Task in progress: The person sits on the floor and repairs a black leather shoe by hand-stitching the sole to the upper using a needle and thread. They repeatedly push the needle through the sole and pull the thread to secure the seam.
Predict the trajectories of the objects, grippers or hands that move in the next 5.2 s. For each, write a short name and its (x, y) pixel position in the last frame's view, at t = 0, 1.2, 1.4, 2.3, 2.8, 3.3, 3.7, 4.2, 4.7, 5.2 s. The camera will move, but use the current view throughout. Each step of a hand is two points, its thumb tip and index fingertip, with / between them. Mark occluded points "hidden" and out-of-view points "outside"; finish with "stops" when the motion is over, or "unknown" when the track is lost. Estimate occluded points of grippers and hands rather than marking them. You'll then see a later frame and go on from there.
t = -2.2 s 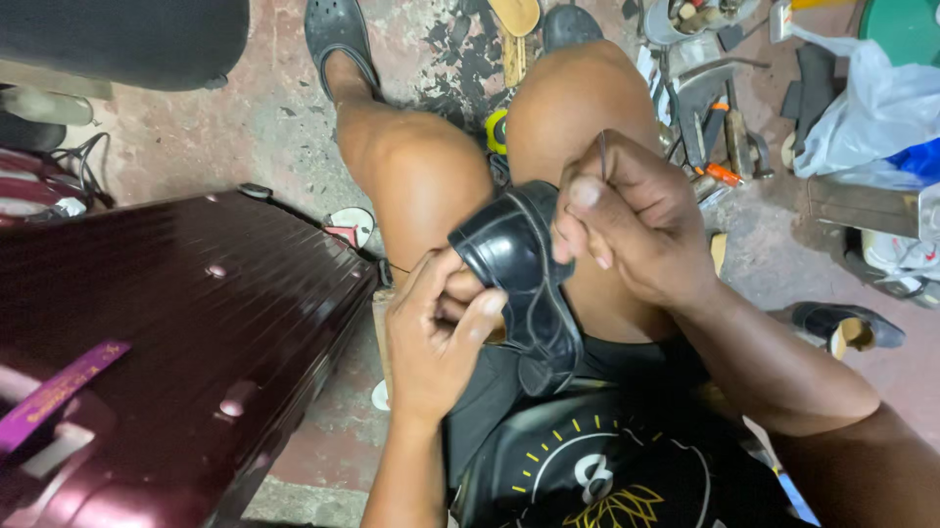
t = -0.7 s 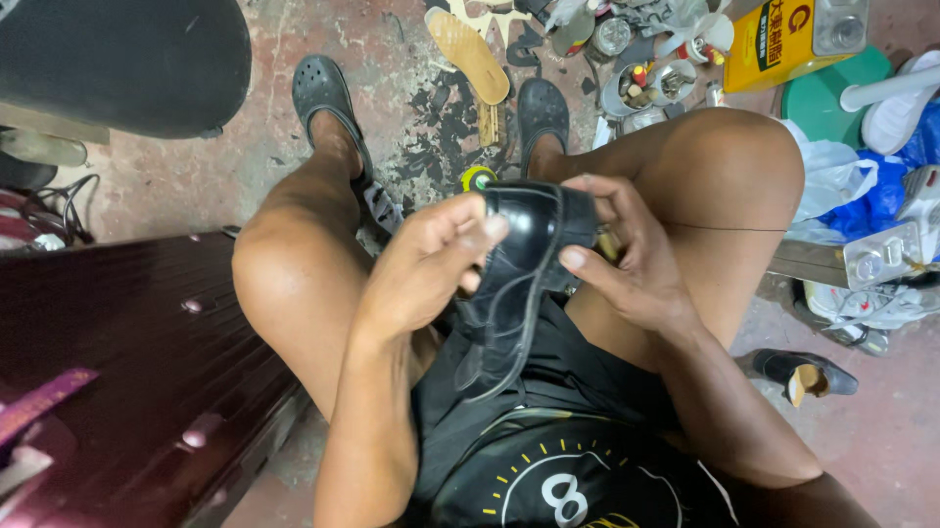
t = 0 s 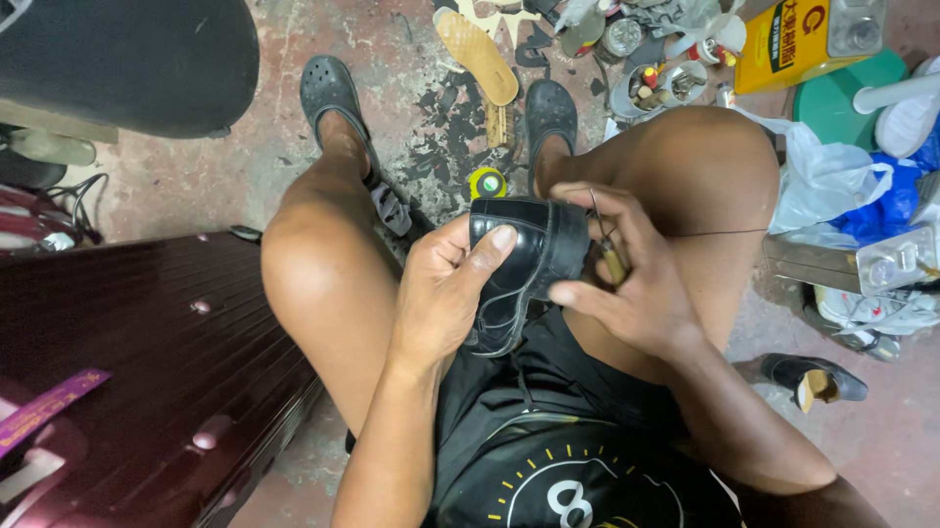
black leather shoe: (521, 267) (545, 297) (544, 296) (533, 281) (522, 292) (521, 285) (512, 281) (517, 294) (546, 299) (550, 297)
wooden-handled stitching awl: (608, 252) (606, 313) (600, 310) (586, 288) (579, 301) (573, 301) (570, 301) (565, 301) (603, 298) (607, 296)
left hand: (506, 235)/(529, 232) (537, 310)/(545, 299) (539, 313)/(544, 301) (534, 300)/(535, 286) (544, 339)/(539, 307) (530, 333)/(537, 313) (523, 326)/(531, 308) (532, 350)/(525, 298) (442, 341)/(443, 336) (431, 353)/(433, 358)
right hand: (554, 287)/(581, 196) (641, 336)/(620, 309) (640, 336)/(614, 306) (628, 314)/(610, 296) (598, 305)/(619, 295) (580, 300)/(609, 292) (554, 291)/(583, 288) (581, 292)/(603, 284) (616, 299)/(623, 289) (617, 301)/(622, 295)

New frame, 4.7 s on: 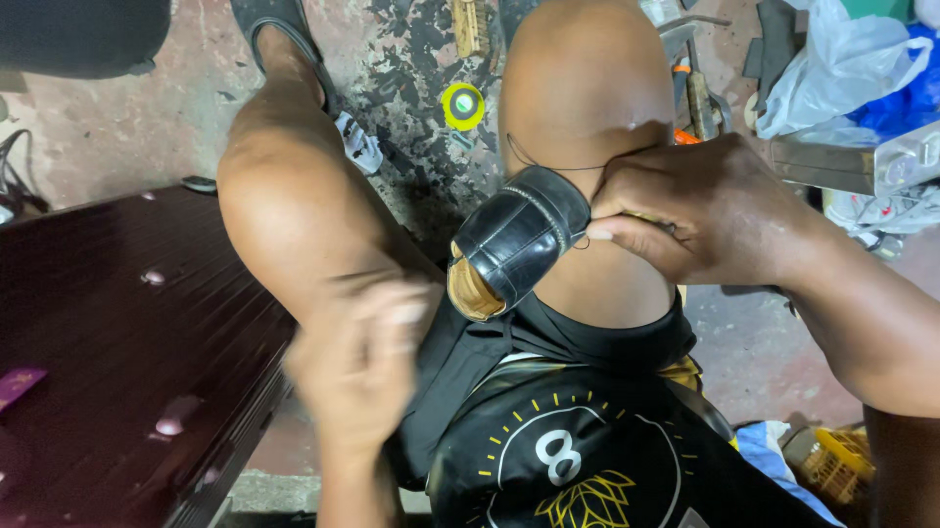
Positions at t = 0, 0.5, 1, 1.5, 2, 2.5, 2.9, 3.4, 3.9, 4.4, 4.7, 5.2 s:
black leather shoe: (517, 239) (523, 238) (512, 239) (505, 242) (498, 243) (486, 241) (484, 234) (482, 242) (470, 241) stops
wooden-handled stitching awl: (580, 235) (585, 233) (583, 238) (574, 241) (560, 244) (544, 243) (566, 213) (612, 184) (617, 215) (532, 281) (538, 284) (498, 305)
black thread: (566, 167) (566, 167) (564, 174) (576, 174) (570, 174) (556, 176) (552, 176) (562, 186) (566, 165) (569, 170) (563, 172) (545, 171)
left hand: (396, 301)/(397, 296) (385, 317)/(390, 320) (487, 272)/(498, 257) (491, 271)/(498, 278) (501, 267)/(503, 261) (491, 266)/(486, 258) (483, 268)/(482, 267) (457, 283)/(469, 279) (557, 265)/(541, 252) (420, 266)/(411, 247) (396, 282)/(376, 219) (401, 267)/(382, 202)
right hand: (595, 235)/(603, 223) (595, 239)/(602, 230) (607, 244)/(602, 231) (600, 256)/(597, 232) (578, 255)/(585, 232) (580, 231)/(581, 222) (577, 234)/(608, 174) (612, 203)/(677, 142) (587, 243)/(648, 194) (527, 292)/(539, 241) (551, 293)/(555, 284) (513, 291)/(512, 275)

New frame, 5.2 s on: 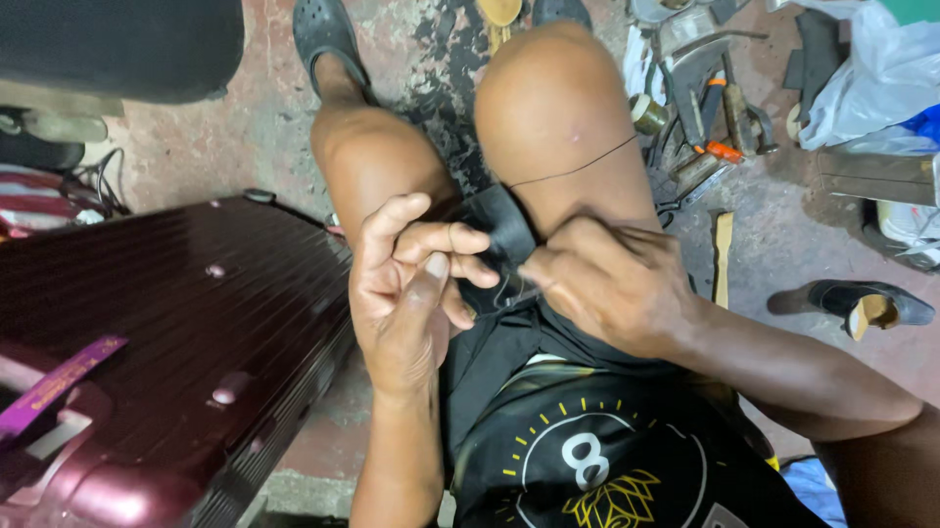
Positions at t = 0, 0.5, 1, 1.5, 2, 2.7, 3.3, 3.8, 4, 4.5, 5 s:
black leather shoe: (496, 242) (496, 242) (496, 242) (496, 242) (496, 242) (497, 246) (480, 246) (487, 245) (488, 242) (472, 246) (503, 246)
wooden-handled stitching awl: (526, 293) (605, 275) (606, 236) (612, 245) (619, 255) (560, 247) (565, 245) (574, 238) (576, 237) (556, 249) (595, 236)
black thread: (573, 167) (570, 168) (570, 184) (569, 199) (569, 214) (606, 192) (423, 296) (423, 278) (395, 260) (404, 268) (416, 284)
left hand: (435, 253)/(419, 194) (481, 270)/(478, 208) (539, 306)/(502, 205) (562, 306)/(497, 191) (572, 289)/(466, 163) (475, 291)/(473, 274) (362, 312)/(337, 359) (399, 293)/(386, 276) (459, 281)/(436, 291) (432, 291)/(409, 337) (377, 296)/(369, 276)
right hand: (541, 281)/(539, 264) (571, 291)/(582, 278) (564, 272)/(551, 250) (549, 225)/(534, 204) (652, 236)/(631, 203) (519, 291)/(515, 213) (504, 279)/(494, 213) (515, 281)/(504, 213) (512, 280)/(504, 210) (496, 280)/(483, 215) (536, 280)/(523, 209)

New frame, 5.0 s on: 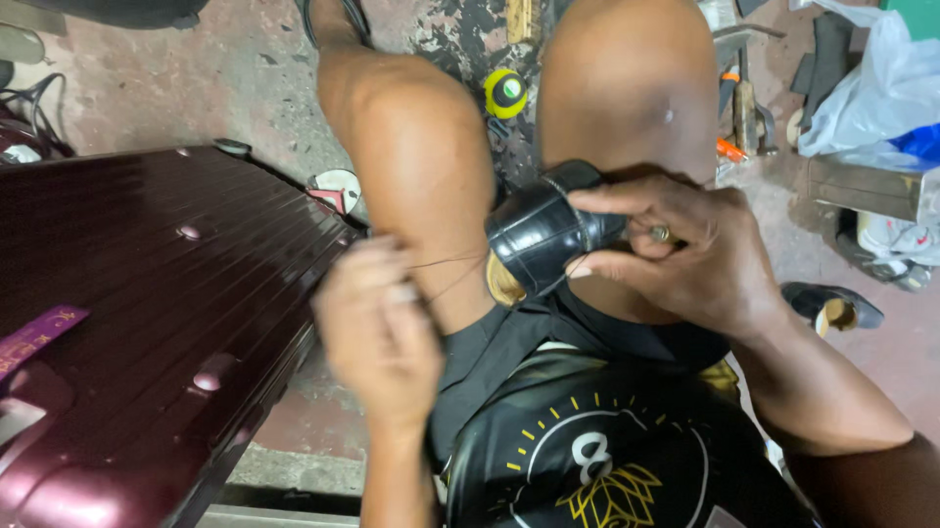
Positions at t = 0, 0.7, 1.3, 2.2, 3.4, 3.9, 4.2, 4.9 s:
black leather shoe: (546, 235) (540, 228) (524, 233) (525, 236) (514, 239) (512, 244) (519, 250) (503, 241)
wooden-handled stitching awl: (658, 233) (691, 244) (667, 236) (700, 232) (756, 177) (677, 191) (681, 188) (771, 143)
black thread: (448, 270) (433, 275) (442, 270) (641, 231) (660, 218) (617, 224) (457, 224) (484, 209)
left hand: (402, 281)/(394, 257) (553, 234)/(555, 227) (538, 252)/(531, 218) (534, 269)/(540, 255) (541, 250)/(541, 243) (537, 256)/(533, 264) (548, 252)/(545, 248) (521, 237)/(525, 224)
right hand: (580, 275)/(580, 196) (642, 288)/(663, 154) (621, 261)/(645, 219) (657, 256)/(678, 183) (742, 203)/(739, 223) (637, 219)/(658, 224) (631, 198)/(659, 212) (737, 160)/(733, 182)

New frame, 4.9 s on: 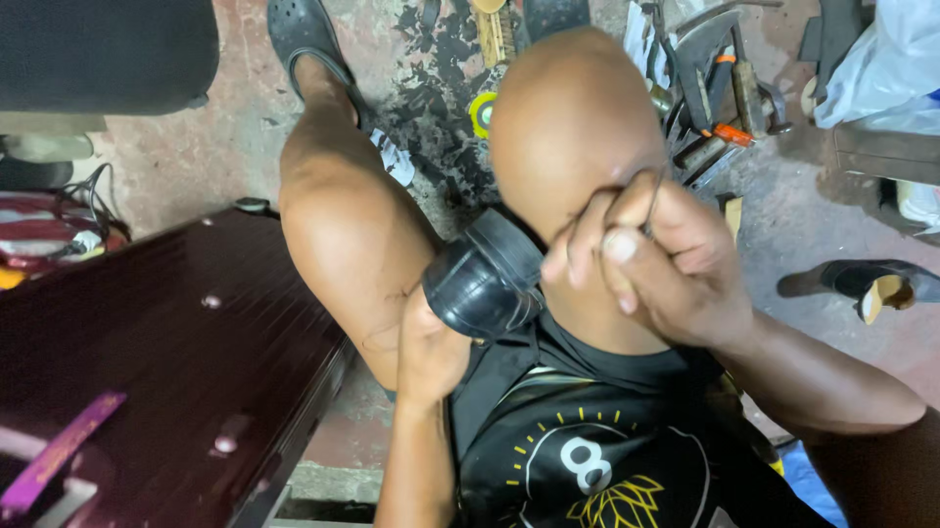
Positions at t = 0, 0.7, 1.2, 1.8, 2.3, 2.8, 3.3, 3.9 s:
black leather shoe: (485, 276) (455, 236) (448, 211) (427, 153) (450, 168) (440, 172) stops
wooden-handled stitching awl: (649, 217) hidden hidden hidden hidden outside outside outside
left hand: (479, 289)/(483, 274) (392, 228)/(412, 207) (384, 176)/(401, 185) (427, 103)/(430, 115) (452, 128)/(445, 138) (358, 60)/(384, 80) outside outside
right hand: (618, 237)/(624, 253) outside unknown

